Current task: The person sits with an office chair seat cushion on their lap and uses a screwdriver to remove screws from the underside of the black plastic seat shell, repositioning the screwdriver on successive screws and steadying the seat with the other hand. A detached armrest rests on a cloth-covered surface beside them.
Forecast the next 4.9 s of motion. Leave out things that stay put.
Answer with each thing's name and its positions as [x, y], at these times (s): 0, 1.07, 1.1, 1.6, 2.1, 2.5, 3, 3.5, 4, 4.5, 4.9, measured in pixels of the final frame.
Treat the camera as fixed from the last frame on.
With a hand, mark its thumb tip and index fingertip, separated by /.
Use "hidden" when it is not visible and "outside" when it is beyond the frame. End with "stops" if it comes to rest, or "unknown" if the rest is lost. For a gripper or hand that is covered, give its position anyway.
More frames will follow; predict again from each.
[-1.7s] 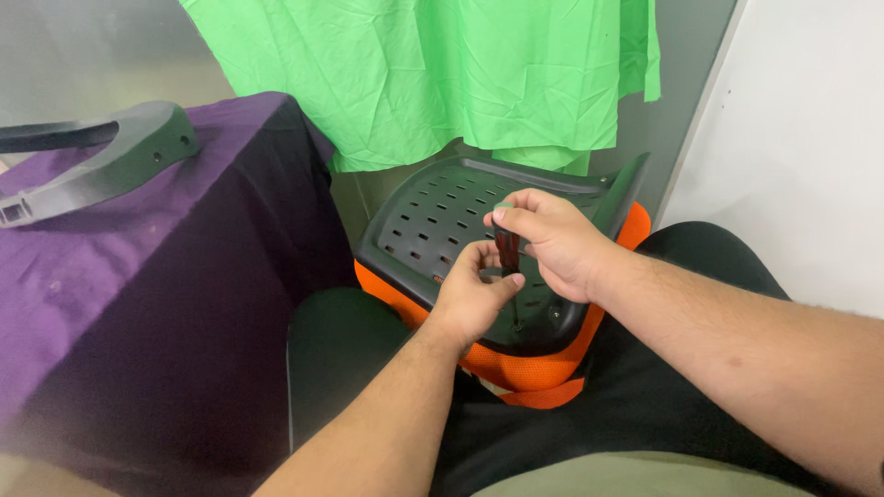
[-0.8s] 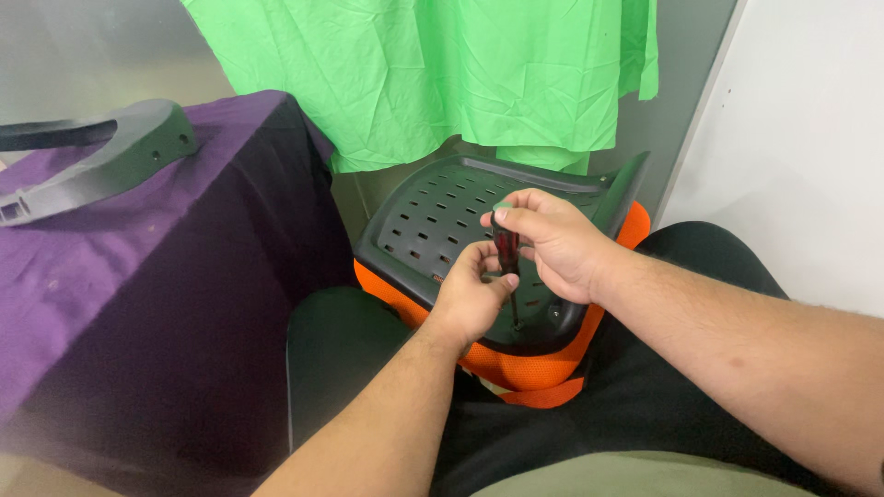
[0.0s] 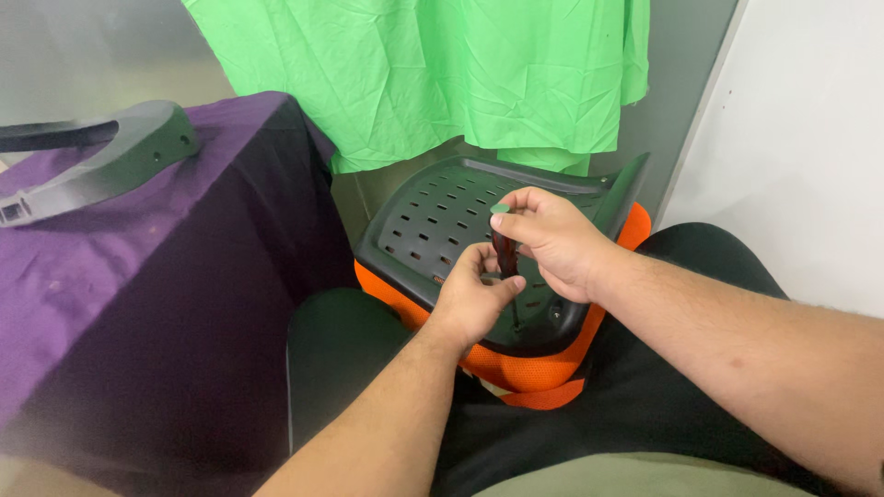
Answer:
black and red screwdriver: [507, 260] [508, 261] [509, 261] [513, 261] [506, 258] [508, 259] [510, 262] [529, 246] [527, 267] [525, 264] [542, 259]
left hand: [519, 282]/[505, 256] [518, 282]/[504, 268] [520, 281]/[505, 270] [516, 280]/[514, 272] [516, 280]/[509, 273] [518, 275]/[523, 271] [517, 276]/[524, 267] [470, 291]/[466, 280] [485, 321]/[478, 311] [510, 313]/[508, 306] [536, 298]/[535, 301]
right hand: [496, 215]/[493, 209] [493, 218]/[490, 210] [489, 218]/[490, 209] [497, 218]/[493, 215] [507, 217]/[492, 212] [498, 223]/[488, 214] [499, 243]/[491, 232] [523, 214]/[526, 209] [522, 247]/[521, 236] [521, 241]/[523, 231] [546, 244]/[557, 240]

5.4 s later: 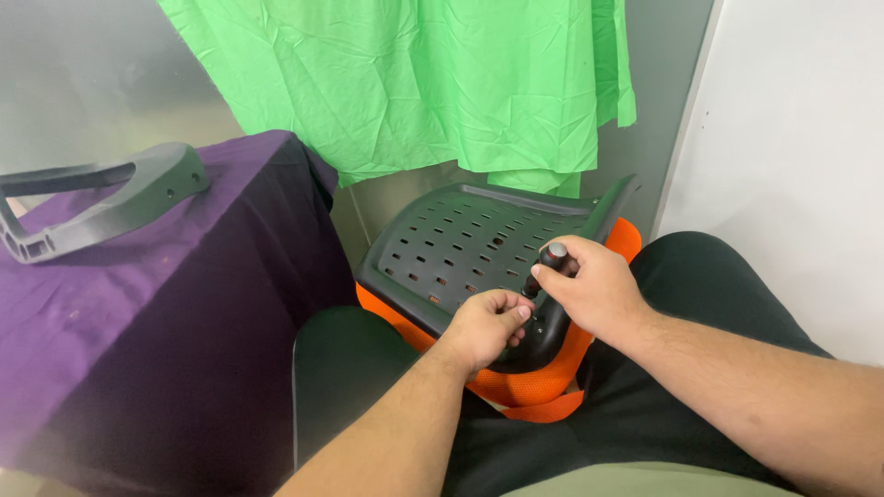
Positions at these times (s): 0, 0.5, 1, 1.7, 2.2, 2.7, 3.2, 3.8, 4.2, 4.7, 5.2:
black and red screwdriver: [535, 282] [530, 280] [529, 283] [535, 234] [527, 237] [526, 239] [517, 238] [509, 240] [508, 242] [520, 239] [523, 238]
left hand: [526, 310]/[532, 312] [531, 313]/[532, 321] [532, 327]/[534, 324] [528, 325]/[528, 314] [529, 323]/[527, 323] [528, 322]/[529, 320] [531, 326]/[520, 326] [528, 327]/[518, 326] [539, 308]/[529, 282] [529, 254]/[521, 245] [530, 250]/[524, 246]
right hand: [538, 271]/[547, 264] [534, 271]/[541, 263] [532, 274]/[539, 268] [529, 195]/[543, 196] [510, 202]/[522, 188] [511, 206]/[523, 191] [514, 198]/[490, 170] [501, 212]/[492, 174] [502, 211]/[488, 176] [514, 179]/[492, 186] [510, 182]/[501, 190]

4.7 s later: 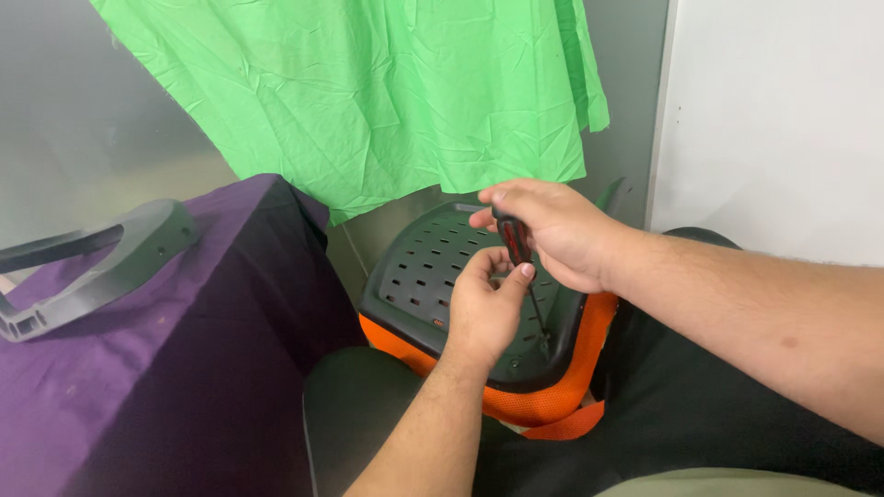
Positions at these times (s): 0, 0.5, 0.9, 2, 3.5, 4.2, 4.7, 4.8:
left hand: [530, 268]/[521, 259] [531, 263]/[524, 260] [526, 263]/[527, 253] [543, 294]/[527, 291] [541, 347]/[535, 347] [540, 341]/[537, 336] [525, 273]/[522, 267] [531, 271]/[523, 262]
right hand: [504, 194]/[483, 204] [500, 198]/[493, 207] [516, 191]/[486, 207] [495, 213]/[492, 200] [500, 232]/[487, 204] [498, 224]/[478, 202] [509, 199]/[483, 204] [498, 203]/[494, 201]

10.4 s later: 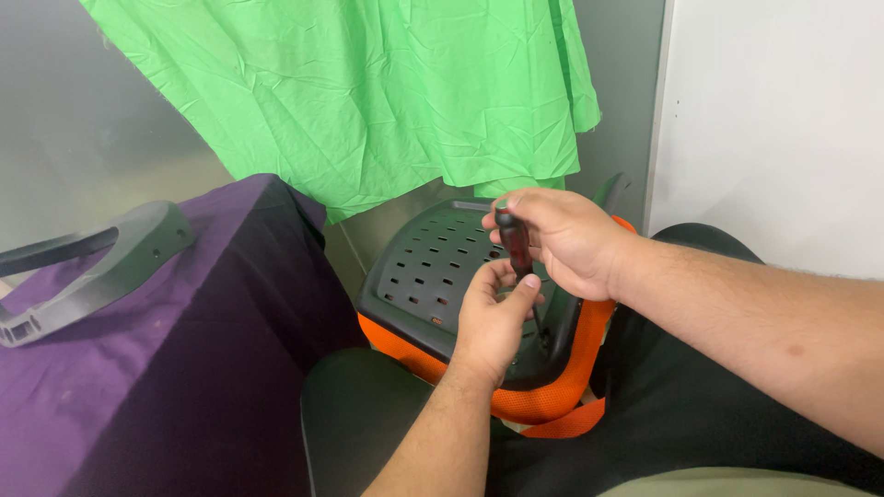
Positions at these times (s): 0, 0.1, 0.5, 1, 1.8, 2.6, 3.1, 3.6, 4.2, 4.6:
black and red screwdriver: [521, 261] [520, 259] [524, 260] [524, 260] [524, 261] [522, 263] [525, 262] [526, 263] [579, 221] [589, 231]
black perforated plastic chair shell: [471, 266] [471, 266] [471, 266] [471, 266] [471, 266] [471, 266] [471, 266] [471, 266] [471, 266] [497, 262]
office chair with orange seat: [541, 402] [541, 402] [541, 402] [541, 402] [541, 402] [541, 402] [541, 402] [541, 402] [541, 402] [586, 350]
left hand: [533, 281]/[526, 269] [531, 279]/[532, 272] [527, 283]/[524, 275] [534, 281]/[529, 271] [536, 283]/[530, 272] [534, 283]/[529, 274] [536, 288]/[528, 277] [524, 282]/[537, 270] [557, 280]/[536, 260] [597, 274]/[576, 245]
right hand: [509, 199]/[493, 209] [504, 208]/[500, 210] [514, 201]/[487, 211] [503, 209]/[497, 209] [502, 210]/[500, 211] [502, 214]/[502, 214] [514, 205]/[495, 216] [506, 224]/[503, 210] [564, 214]/[571, 207] [582, 235]/[573, 220]

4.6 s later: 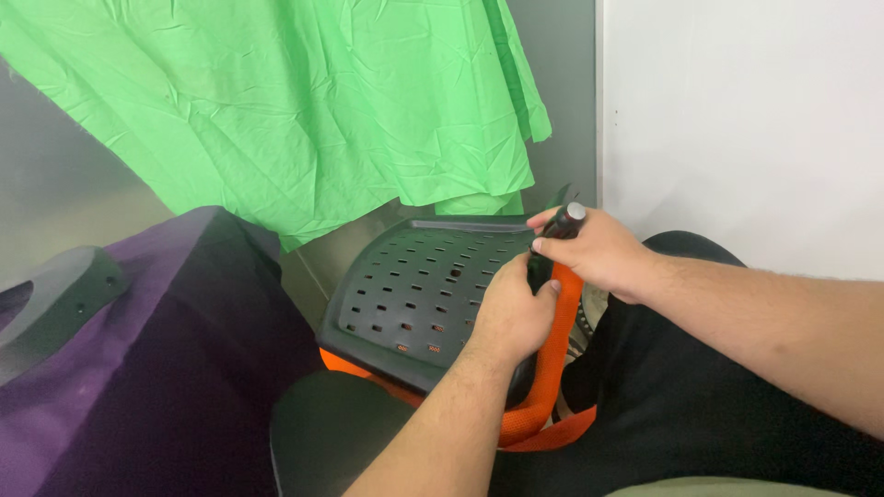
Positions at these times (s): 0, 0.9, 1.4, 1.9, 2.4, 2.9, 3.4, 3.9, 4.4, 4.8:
black and red screwdriver: [544, 240] [538, 244] [535, 239] [539, 237] [527, 248] [523, 262] [527, 274] [530, 275] [546, 273] [552, 270]
black perforated plastic chair shell: [445, 287] [445, 282] [446, 274] [447, 270] [457, 254] [465, 252] [466, 250] [466, 251] [475, 250] [474, 251]
office chair with orange seat: [550, 359] [545, 338] [544, 317] [551, 308] [521, 320] [514, 331] [509, 337] [510, 339] stops
left hand: [555, 282]/[533, 254] [522, 309]/[515, 273] [504, 301]/[492, 275] [533, 301]/[519, 257] [488, 288]/[478, 267] [502, 293]/[476, 263] [487, 290]/[466, 276] [492, 294]/[473, 282] [506, 300]/[486, 289] [516, 301]/[490, 288]
right hand: [538, 245]/[529, 230] [536, 257]/[530, 250] [533, 248]/[531, 237] [546, 246]/[537, 230] [527, 256]/[521, 236] [525, 275]/[518, 255] [525, 286]/[521, 268] [524, 287]/[524, 271] [537, 286]/[540, 278] [542, 281]/[545, 282]

